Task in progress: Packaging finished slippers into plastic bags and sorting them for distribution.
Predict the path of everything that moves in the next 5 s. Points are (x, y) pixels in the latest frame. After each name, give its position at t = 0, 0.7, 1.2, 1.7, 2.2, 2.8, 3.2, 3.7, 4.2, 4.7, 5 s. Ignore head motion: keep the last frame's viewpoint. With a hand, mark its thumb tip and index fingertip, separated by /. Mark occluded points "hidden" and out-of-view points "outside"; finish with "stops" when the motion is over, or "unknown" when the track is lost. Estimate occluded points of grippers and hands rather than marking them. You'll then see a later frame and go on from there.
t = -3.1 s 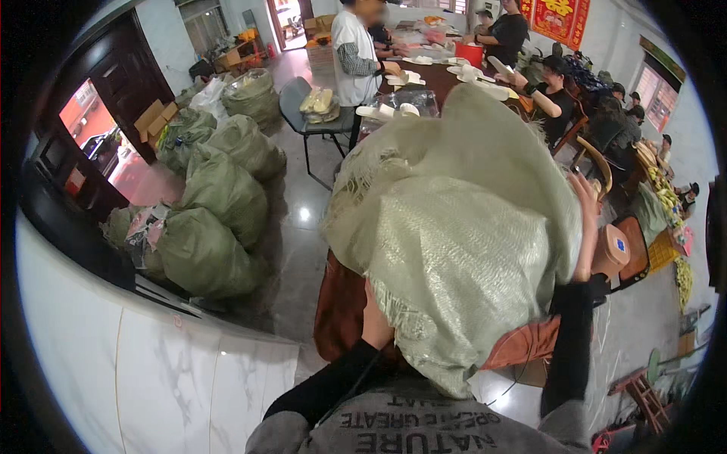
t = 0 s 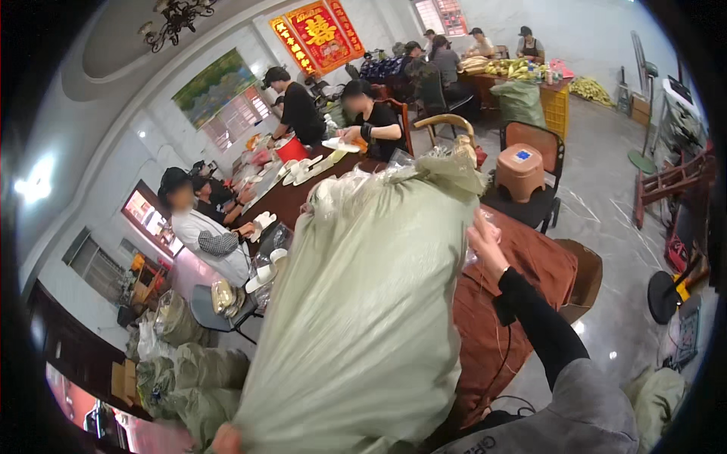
large green woven sack: (363, 318) (367, 365) (420, 323) (431, 308) (446, 285) (446, 285) (446, 285) (426, 275) (408, 297) (416, 284) (416, 284)
clear bag of white slippers: hidden hidden (396, 252) (396, 252) (408, 259) (330, 251) (279, 232) (377, 235) (343, 213) hidden hidden
clear bag of white slippers: hidden hidden hidden hidden hidden hidden hidden hidden hidden (407, 241) (413, 209)
left hand: (253, 430)/(240, 415) (292, 451)/(292, 447) (336, 427)/(334, 422) (432, 278)/(424, 275) (400, 231)/(395, 237) (281, 209)/(282, 213) (204, 198)/(204, 204) (370, 279)/(364, 272) (380, 296)/(378, 291) (407, 225)/(400, 232) (386, 188)/(389, 191)
right hand: (463, 239)/(472, 215) (466, 402)/(462, 388) (498, 245)/(495, 245) (460, 243)/(454, 238) (478, 254)/(474, 247) (469, 231)/(459, 220) (479, 289)/(468, 279) (476, 242)/(471, 238) (396, 188)/(392, 175) (413, 235)/(410, 229) (438, 215)/(432, 212)

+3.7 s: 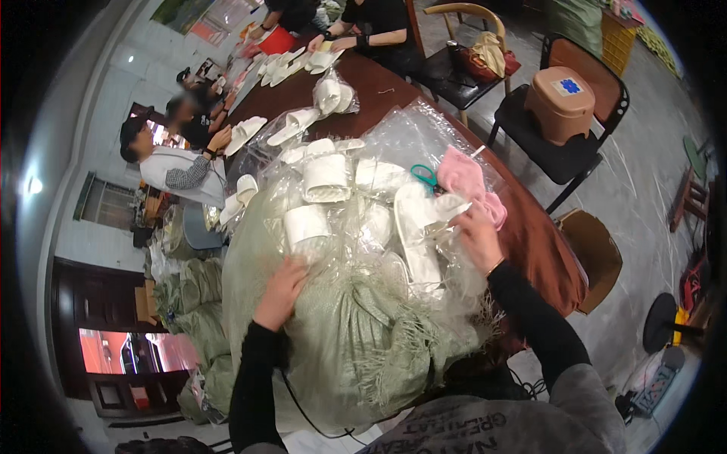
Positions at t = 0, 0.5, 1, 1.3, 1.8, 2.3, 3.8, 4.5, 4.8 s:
large green woven sack: (341, 318) (320, 332) (332, 318) (332, 318) (332, 318) (307, 340) (296, 330) (294, 342) (298, 339)
clear bag of white slippers: (316, 207) (269, 179) hidden hidden hidden hidden hidden hidden hidden
clear bag of white slippers: hidden hidden (363, 208) (349, 197) (413, 307) (239, 194) hidden hidden hidden
clear bag of white slippers: hidden hidden hidden hidden hidden hidden hidden (280, 269) (292, 279)
left hand: (298, 274)/(294, 260) (306, 300)/(306, 290) (353, 201)/(349, 201) (303, 164)/(315, 161) (180, 278)/(184, 268) (255, 352)/(257, 350) (276, 369)/(278, 366) (266, 360)/(269, 356) (240, 365)/(234, 369)
right hand: (460, 233)/(454, 225) (329, 154)/(322, 132) (379, 192)/(379, 181) (391, 209)/(382, 202) (530, 264)/(510, 263) (256, 110)/(258, 96) (227, 149)/(215, 118) (314, 262)/(319, 238) (357, 253)/(356, 242)

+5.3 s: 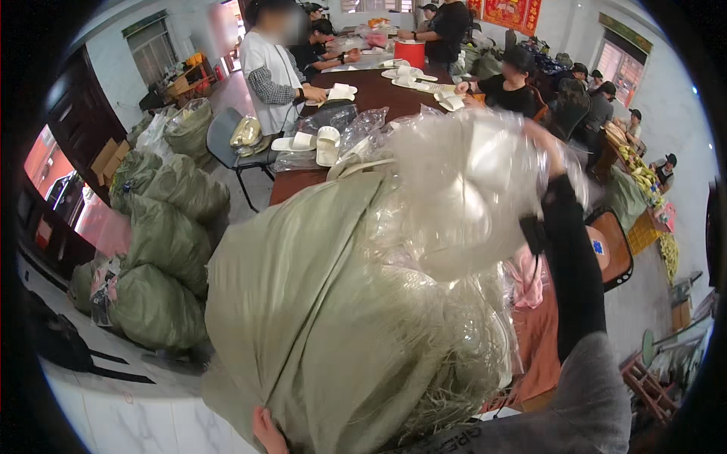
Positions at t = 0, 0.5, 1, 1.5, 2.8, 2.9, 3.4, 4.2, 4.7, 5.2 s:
large green woven sack: (329, 312) (318, 328) (377, 301) (339, 302) (333, 335) stops
teal-handled scissors: (499, 249) (499, 249) (499, 249) (499, 249) (495, 299) (492, 304) (494, 310) (544, 305) (577, 291) (479, 232)
clear bag of white slippers: (466, 187) (445, 124) (443, 120) (422, 116) (439, 157) stops
left hand: (268, 415)/(264, 411) (238, 421)/(235, 421) (357, 196)/(371, 184) (214, 318)/(220, 303) (389, 222)/(392, 188) (410, 220)/(407, 197) outside (383, 236)/(367, 187) (316, 242)/(319, 256) (317, 228)/(318, 241)
right hand: (524, 133)/(510, 128) (482, 76)/(472, 70) (452, 35)/(443, 36) (442, 46)/(437, 45) (499, 302)/(496, 298) (489, 314)/(486, 312) (494, 315)/(501, 305) (544, 303)/(544, 289) (577, 288)/(583, 270) (484, 245)/(484, 219)

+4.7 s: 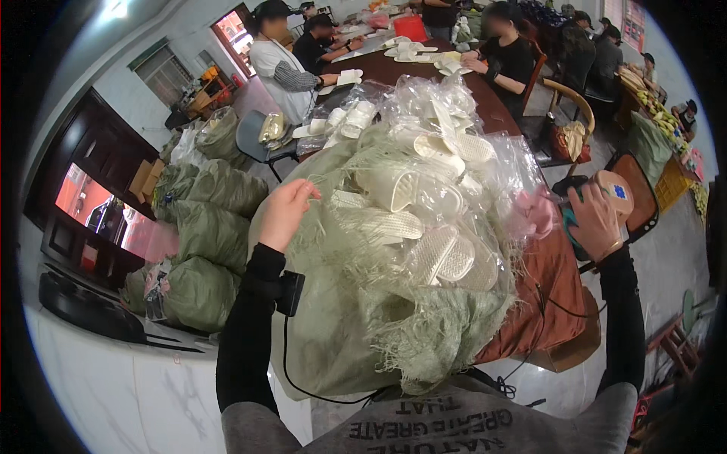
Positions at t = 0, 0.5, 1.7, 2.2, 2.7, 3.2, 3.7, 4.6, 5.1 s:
teal-handled scissors: (570, 218) (434, 160) (349, 211) (349, 217) (418, 214) (494, 303) outside outside outside
bunch of frayed sack strands: hidden hidden hidden hidden (392, 313) (347, 360) (293, 443) outside outside
left hand: (310, 185)/(315, 197) (308, 175)/(313, 186) (294, 197)/(293, 210) (295, 203)/(296, 221) (306, 221)/(311, 223) (313, 371)/(312, 358) (267, 420)/(259, 414) outside (164, 451)/(153, 430)
right hand: (573, 217)/(575, 195) (442, 169)/(434, 146) (360, 207)/(354, 193) (356, 216)/(351, 201) (415, 223)/(415, 194) (470, 303)/(469, 269) (440, 398)/(409, 393) (398, 451)/(380, 449) outside

